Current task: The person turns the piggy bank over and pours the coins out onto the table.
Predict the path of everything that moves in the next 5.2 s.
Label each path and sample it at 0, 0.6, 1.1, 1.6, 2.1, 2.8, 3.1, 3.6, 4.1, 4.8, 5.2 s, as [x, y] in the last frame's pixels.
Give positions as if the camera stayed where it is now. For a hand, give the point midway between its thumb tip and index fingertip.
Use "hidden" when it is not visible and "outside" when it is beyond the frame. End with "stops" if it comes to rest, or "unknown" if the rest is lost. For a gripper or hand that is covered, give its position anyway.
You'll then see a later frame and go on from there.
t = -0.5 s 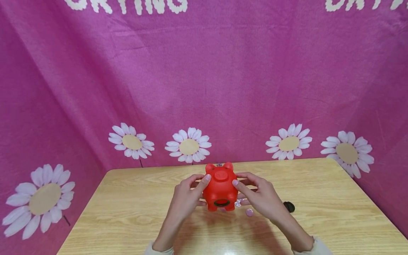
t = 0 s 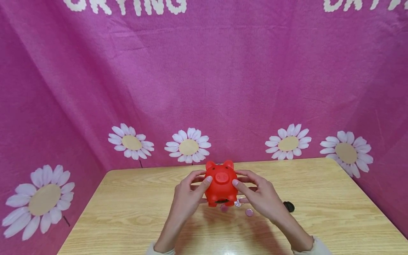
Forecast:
red piggy bank: [221, 183] [221, 169] [221, 170] [220, 178] [221, 170] [220, 169] [220, 170] [220, 176] [222, 183] [221, 179] [221, 176]

